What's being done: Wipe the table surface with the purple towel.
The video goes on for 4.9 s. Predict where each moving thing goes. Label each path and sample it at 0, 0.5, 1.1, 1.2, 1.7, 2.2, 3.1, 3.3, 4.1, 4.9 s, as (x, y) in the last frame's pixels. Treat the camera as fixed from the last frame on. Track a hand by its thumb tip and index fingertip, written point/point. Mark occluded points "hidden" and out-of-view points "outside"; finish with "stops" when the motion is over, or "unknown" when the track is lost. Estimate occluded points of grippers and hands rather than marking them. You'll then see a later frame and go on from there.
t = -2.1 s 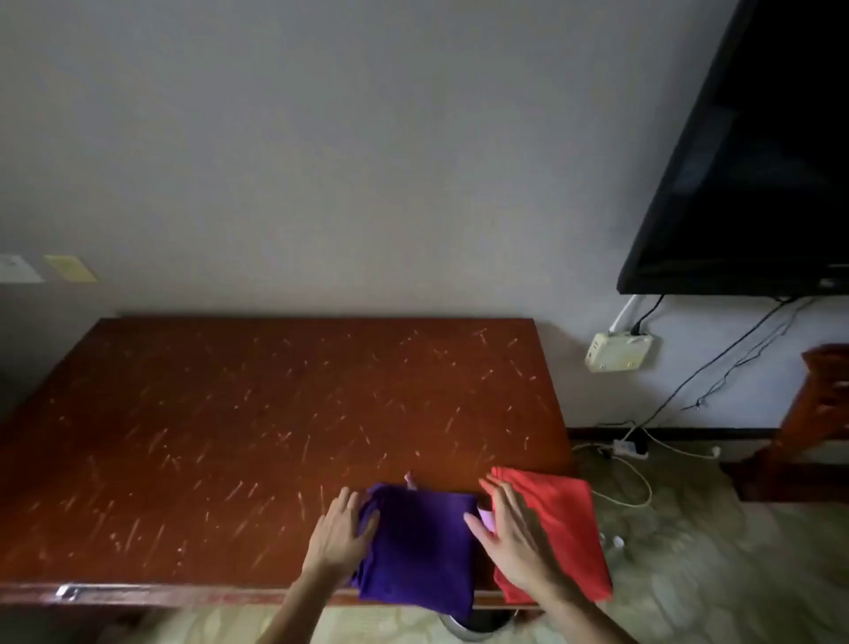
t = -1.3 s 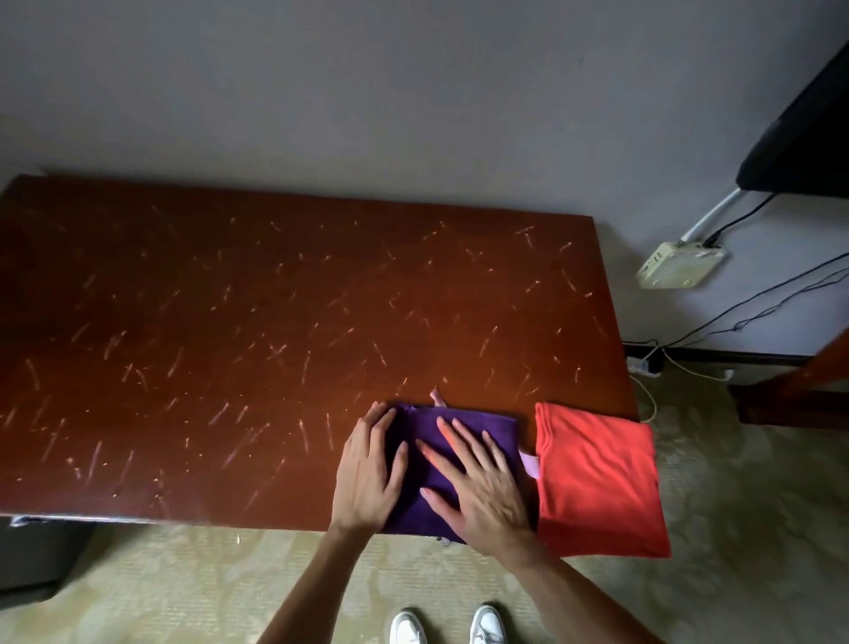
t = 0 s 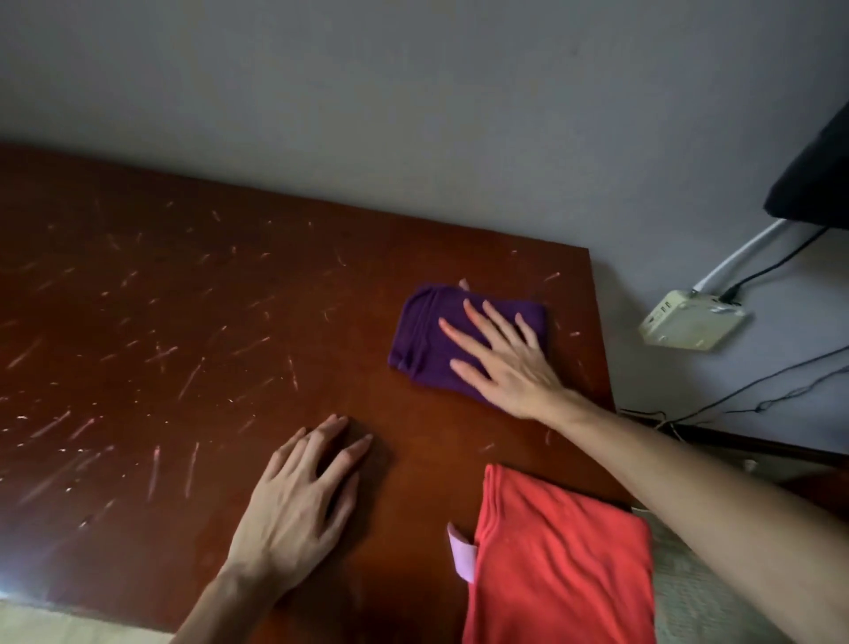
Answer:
purple towel: (467, 343) (520, 361) (534, 262) (536, 277) (417, 364) (285, 550) (319, 234) (319, 238) (73, 514) (227, 218)
left hand: (354, 478)/(365, 440) (383, 435)/(390, 397) (382, 432)/(393, 393) (384, 432)/(393, 393) (324, 418)/(320, 411) (157, 503)/(174, 464) (141, 496)/(178, 452) (139, 497)/(178, 453) outside/(31, 462) (9, 507)/(65, 457)
right hand: (459, 368)/(447, 326) (522, 376)/(496, 341) (520, 267)/(518, 241) (516, 283)/(518, 255) (383, 388)/(388, 337) (255, 605)/(240, 525) (301, 239)/(312, 214) (301, 242)/(314, 218) (56, 564)/(54, 490) (218, 228)/(226, 204)

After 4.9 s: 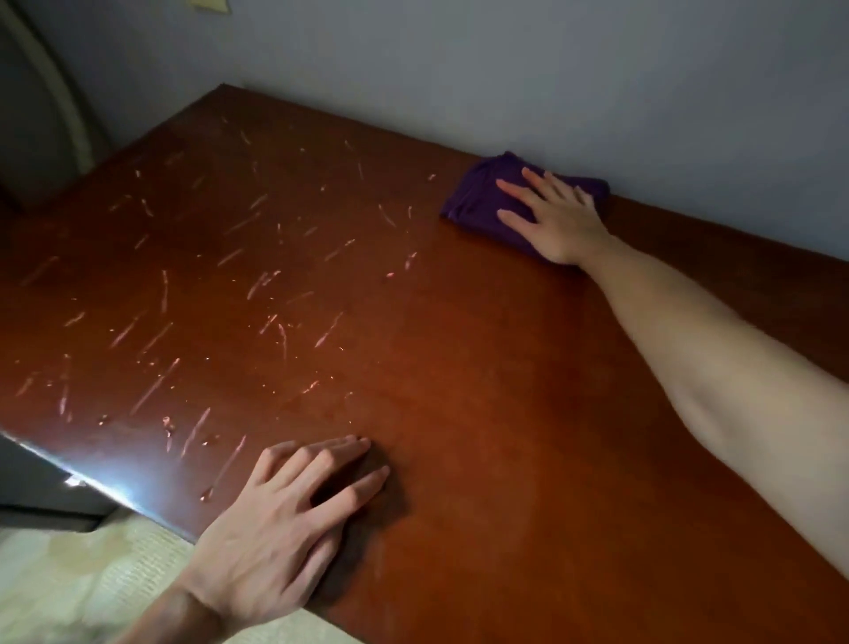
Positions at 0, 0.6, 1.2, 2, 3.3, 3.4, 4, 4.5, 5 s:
purple towel: (524, 203) (471, 321) (273, 495) (387, 186) (167, 422) (159, 414) (278, 194) (329, 134) (248, 222)
left hand: (346, 520)/(385, 468) (338, 513)/(340, 480) (174, 453)/(190, 413) (192, 445)/(235, 399) (35, 398)/(83, 362) (39, 393)/(91, 355) (76, 362)/(132, 336) (78, 357)/(136, 337) (50, 351)/(85, 338)
right hand: (501, 213)/(502, 184) (426, 344)/(444, 294) (241, 546)/(245, 455) (368, 196)/(368, 174) (111, 457)/(151, 382) (116, 447)/(149, 373) (265, 209)/(264, 183) (306, 142)/(316, 120) (209, 232)/(238, 196)

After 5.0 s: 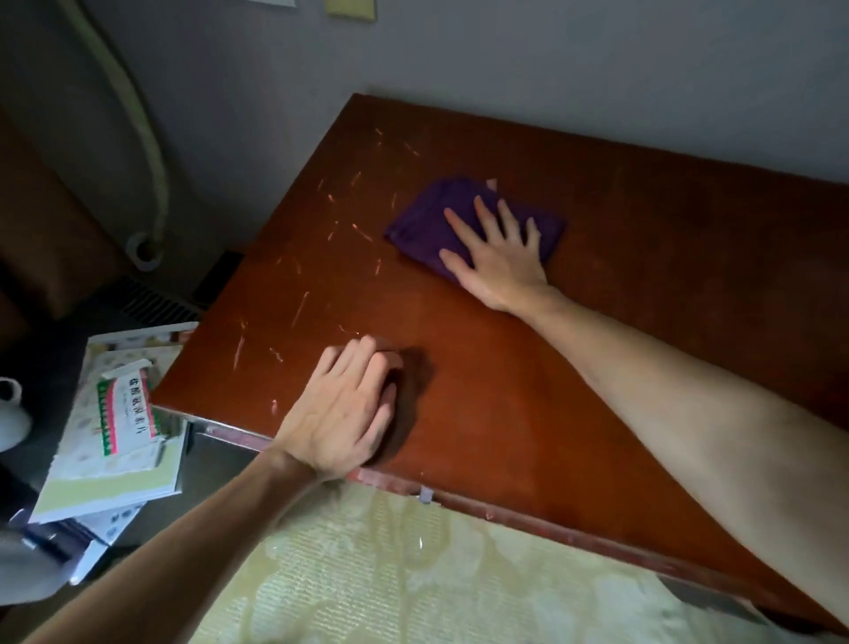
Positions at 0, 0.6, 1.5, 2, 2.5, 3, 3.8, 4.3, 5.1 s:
purple towel: (475, 235) (366, 399) (411, 133) (423, 165) (290, 337) (322, 198) (370, 147) (284, 341) (269, 344)
left hand: (392, 385)/(393, 368) (305, 372)/(315, 345) (300, 351)/(327, 316) (299, 357)/(325, 321) (165, 330)/(175, 318) (257, 329)/(274, 304) (260, 316)/(281, 294) (187, 298)/(198, 298) (278, 279)/(272, 265)
right hand: (444, 250)/(452, 210) (349, 438)/(335, 372) (399, 141)/(393, 120) (387, 165)/(409, 139) (247, 377)/(278, 318) (295, 218)/(286, 187) (326, 152)/(338, 123) (220, 382)/(237, 329) (328, 311)/(351, 299)

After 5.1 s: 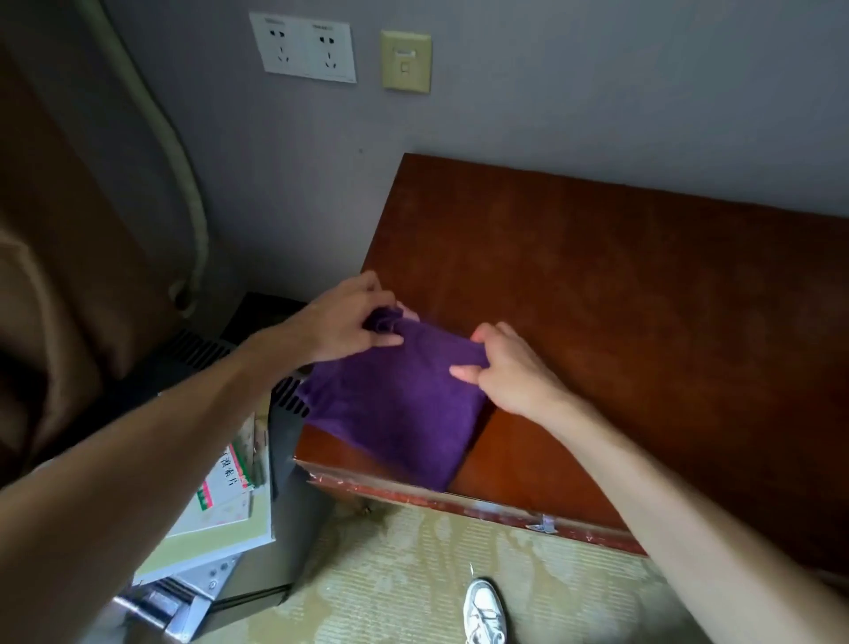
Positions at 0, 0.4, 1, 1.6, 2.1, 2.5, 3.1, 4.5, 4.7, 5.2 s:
purple towel: (398, 396) (402, 397) (400, 382) (453, 179) (483, 239) (499, 430) (539, 251) (640, 421) (634, 324) (646, 213)
left hand: (400, 337)/(393, 325) (355, 450)/(364, 417) (325, 364)/(319, 351) (420, 342)/(421, 318) (409, 333)/(405, 322) (420, 395)/(417, 378) (476, 381)/(479, 349) (577, 398)/(567, 366) (597, 380)/(594, 347) (610, 373)/(611, 346)
right hand: (451, 363)/(466, 350) (431, 476)/(447, 450) (384, 411)/(352, 379) (434, 189)/(420, 172) (452, 239)/(452, 211) (463, 466)/(452, 408) (524, 269)/(503, 244) (650, 448)/(606, 417) (644, 346)/(606, 322) (629, 219)/(612, 196)

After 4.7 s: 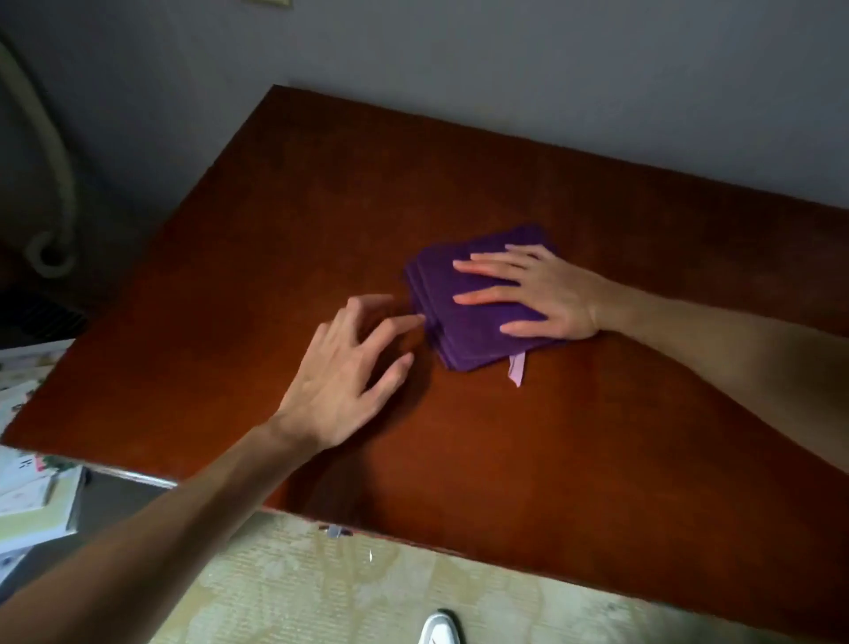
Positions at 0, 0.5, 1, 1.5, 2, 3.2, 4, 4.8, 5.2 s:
purple towel: (488, 295) (535, 169) (562, 392) (592, 484) (616, 223) (714, 539) (750, 218) outside outside
left hand: (408, 358)/(419, 318) (437, 350)/(451, 318) (429, 370)/(435, 354) (483, 424)/(484, 392) (548, 388)/(556, 352) (615, 477)/(594, 429) (712, 395)/(707, 353) (808, 491)/(772, 443) (836, 469)/(804, 413)
right hand: (496, 321)/(460, 292) (513, 175)/(501, 148) (529, 415)/(521, 352) (597, 539)/(550, 480) (608, 236)/(580, 208) (740, 616)/(693, 534) (745, 228)/(715, 199) outside outside

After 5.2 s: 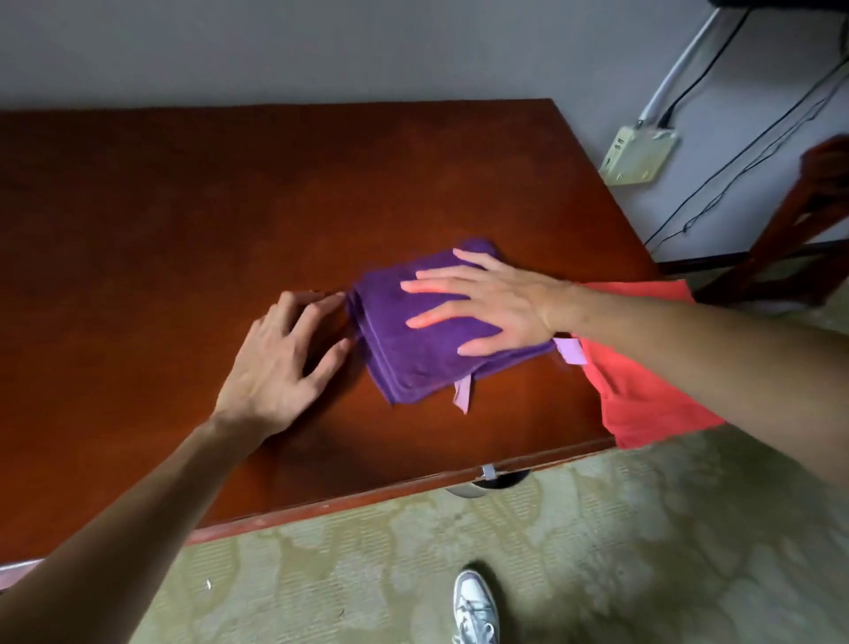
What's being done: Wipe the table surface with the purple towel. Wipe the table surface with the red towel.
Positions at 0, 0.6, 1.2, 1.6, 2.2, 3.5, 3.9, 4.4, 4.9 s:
purple towel: (444, 320) (458, 139) (525, 234) (531, 215) (504, 135) (448, 406) (421, 437) stops
red towel: (650, 369) (650, 369) (650, 369) (650, 369) (650, 369) (612, 362) (595, 379) (530, 206) (516, 140)
left hand: (346, 343)/(339, 301) (443, 231)/(444, 205) (446, 233)/(436, 212) (422, 267)/(419, 244) (420, 257)/(422, 233) (474, 358)/(469, 337) (483, 299)/(474, 277) (454, 268)/(462, 240) (454, 268)/(464, 236)
right hand: (453, 344)/(414, 314) (465, 131)/(444, 112) (545, 238)/(527, 198) (551, 211)/(523, 186) (492, 126)/(487, 103) (625, 366)/(589, 329) (622, 371)/(588, 327) (539, 196)/(509, 173) (500, 125)/(491, 102)

